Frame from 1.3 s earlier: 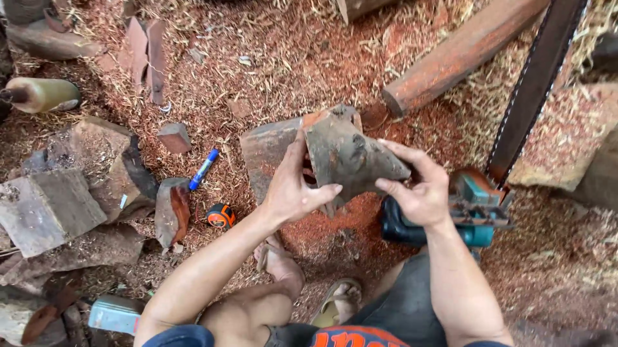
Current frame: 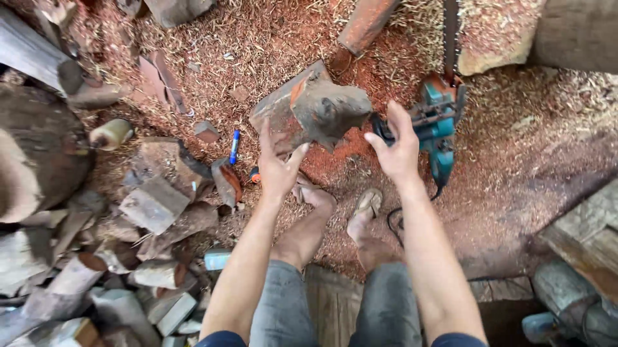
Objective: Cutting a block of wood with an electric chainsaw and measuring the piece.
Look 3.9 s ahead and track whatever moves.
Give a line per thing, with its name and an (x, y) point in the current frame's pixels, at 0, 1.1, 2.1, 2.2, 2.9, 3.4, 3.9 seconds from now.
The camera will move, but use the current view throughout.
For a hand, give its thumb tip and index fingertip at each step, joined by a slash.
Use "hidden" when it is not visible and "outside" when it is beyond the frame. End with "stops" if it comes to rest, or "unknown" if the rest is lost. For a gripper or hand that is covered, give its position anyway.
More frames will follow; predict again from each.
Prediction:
irregular gray wood block: (328, 109) (297, 116) (301, 114) stops
teal electric chainsaw: (435, 118) (435, 118) (435, 118) (435, 118) (403, 115) (368, 217) (379, 241)
left hand: (310, 150)/(267, 120) (261, 115)/(254, 95) (264, 106)/(261, 104) (268, 111)/(265, 105) (375, 172)/(360, 169) (399, 267)/(376, 252) (401, 254)/(382, 248)
right hand: (366, 135)/(393, 102) (327, 130)/(358, 94) (324, 123)/(330, 94) (327, 125)/(341, 94) (396, 120)/(394, 120) (377, 243)/(360, 248) (374, 255)/(359, 238)

